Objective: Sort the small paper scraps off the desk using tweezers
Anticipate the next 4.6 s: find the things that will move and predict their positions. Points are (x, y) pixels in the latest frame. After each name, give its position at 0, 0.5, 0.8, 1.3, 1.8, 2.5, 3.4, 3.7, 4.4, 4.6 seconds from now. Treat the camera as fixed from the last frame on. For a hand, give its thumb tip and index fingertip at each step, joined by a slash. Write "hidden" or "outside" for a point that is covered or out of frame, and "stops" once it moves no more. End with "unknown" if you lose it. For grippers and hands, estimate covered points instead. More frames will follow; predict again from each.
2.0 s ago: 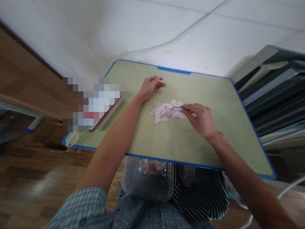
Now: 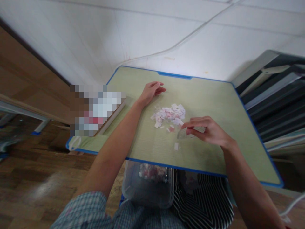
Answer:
clear plastic protractor: (186, 133) (183, 125) (177, 126) (176, 130) (171, 134) (198, 155) (185, 136) (163, 150) (161, 160) (165, 152)
small white rectangular paper scrap: (176, 146) (176, 146) (176, 146) (176, 146) (176, 146) (192, 158) hidden hidden hidden hidden
right hand: (186, 128)/(180, 129) (186, 124)/(180, 122) (180, 124)/(175, 122) (177, 125)/(170, 125) (173, 132)/(166, 131) (206, 155)/(199, 153) (187, 136)/(185, 130) (167, 148)/(161, 143) (165, 159)/(158, 155) (169, 153)/(162, 148)

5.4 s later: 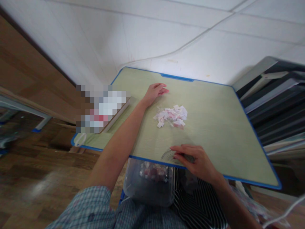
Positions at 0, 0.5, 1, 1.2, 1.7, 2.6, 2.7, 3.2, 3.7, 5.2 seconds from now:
clear plastic protractor: (169, 156) (167, 158) (168, 157) (170, 159) (170, 158) (175, 122) (171, 121) (174, 128) (175, 133) (170, 127)
jagged white paper scrap: hidden hidden hidden hidden hidden hidden hidden (163, 135) (166, 142) (166, 137)
right hand: (175, 155)/(167, 152) (173, 155)/(166, 152) (173, 154)/(166, 152) (172, 154)/(165, 152) (173, 154)/(166, 151) (176, 121)/(171, 119) (175, 121)/(169, 119) (175, 124)/(170, 123) (177, 129)/(171, 128) (173, 126)/(166, 125)

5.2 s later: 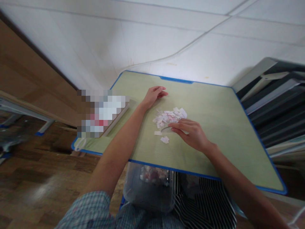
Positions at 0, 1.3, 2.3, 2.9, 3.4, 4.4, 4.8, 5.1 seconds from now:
clear plastic protractor: (170, 130) (182, 127) (191, 156) (212, 175) (210, 150) (191, 133) (187, 136) (190, 134)
jagged white paper scrap: (165, 140) (165, 140) (190, 158) (207, 178) hidden hidden hidden hidden
short white paper strip: (158, 133) (158, 133) (186, 157) (203, 178) hidden hidden hidden hidden
small pink paper scrap: hidden hidden hidden hidden hidden (180, 135) (176, 142) (175, 142)
white paper strip: hidden hidden hidden hidden hidden hidden (177, 137) (183, 134)
right hand: (172, 129)/(165, 128) (184, 126)/(181, 123) (197, 154)/(192, 156) (222, 176)/(218, 178) (217, 153)/(213, 151) (193, 132)/(192, 136) (191, 133)/(190, 137) (194, 132)/(192, 136)

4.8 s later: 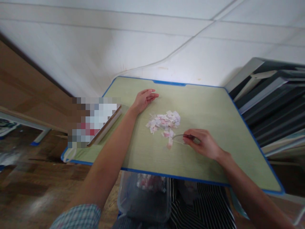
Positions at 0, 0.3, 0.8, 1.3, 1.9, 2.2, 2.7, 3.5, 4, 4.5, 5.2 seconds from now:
clear plastic protractor: (181, 139) (183, 137) (170, 151) (164, 172) (190, 140) (185, 136) (184, 133) (183, 131) (184, 133) (188, 142) (203, 170)
small pink paper scrap: (169, 146) (169, 146) (163, 152) hidden hidden hidden hidden hidden hidden hidden hidden
white paper strip: (171, 141) (176, 137) (175, 136) (175, 136) (178, 139) (179, 141) (179, 141) (179, 141) (179, 141) (180, 147) hidden
right hand: (184, 136)/(184, 140) (186, 136)/(186, 139) (173, 149)/(173, 153) (163, 176)/(165, 179) (191, 136)/(191, 140) (188, 133)/(187, 136) (188, 131)/(186, 133) (186, 129)/(183, 131) (188, 130)/(186, 132) (189, 139)/(190, 142) (201, 164)/(204, 168)

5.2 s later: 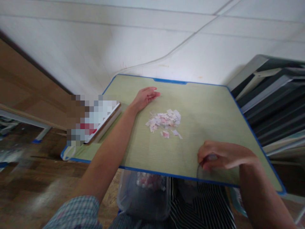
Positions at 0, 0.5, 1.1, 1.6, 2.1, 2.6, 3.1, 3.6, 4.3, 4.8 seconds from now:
clear plastic protractor: (203, 169) (192, 142) (193, 152) (184, 129) (186, 134) (185, 127) (175, 138) (190, 141) (177, 151) (174, 146)
small white paper scrap: (175, 132) (175, 132) (175, 132) (175, 132) (176, 136) (181, 140) (181, 140) (181, 145) (179, 132) (179, 132)
pink and white paper scrap: (165, 134) (165, 134) (165, 134) (165, 134) (165, 134) (165, 134) (162, 138) stops
translucent pink paper scrap: hidden hidden hidden hidden hidden hidden (171, 142) (170, 148) (169, 157) (169, 158)
right hand: (201, 163)/(204, 167) (194, 139)/(194, 145) (196, 148)/(197, 152) (189, 126)/(185, 128) (191, 133)/(188, 136) (189, 126)/(188, 129) (177, 135)/(176, 137) (192, 137)/(192, 141) (182, 146)/(185, 152) (177, 146)/(176, 148)

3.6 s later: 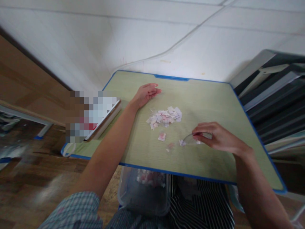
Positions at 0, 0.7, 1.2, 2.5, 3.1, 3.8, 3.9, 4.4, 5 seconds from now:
clear plastic protractor: (191, 139) (178, 149) (175, 144) (177, 138) (177, 142) (182, 137) (177, 143) (185, 140) (213, 176)
small white paper scrap: (182, 142) (180, 130) stops
translucent pink paper scrap: (171, 146) (170, 155) stops
right hand: (194, 135)/(193, 139) (182, 144)/(185, 150) (177, 144)/(176, 146) (181, 138)/(180, 141) (181, 139)/(180, 142) (184, 136)/(183, 139) (182, 139)/(181, 142) (188, 136)/(188, 141) (214, 168)/(213, 174)

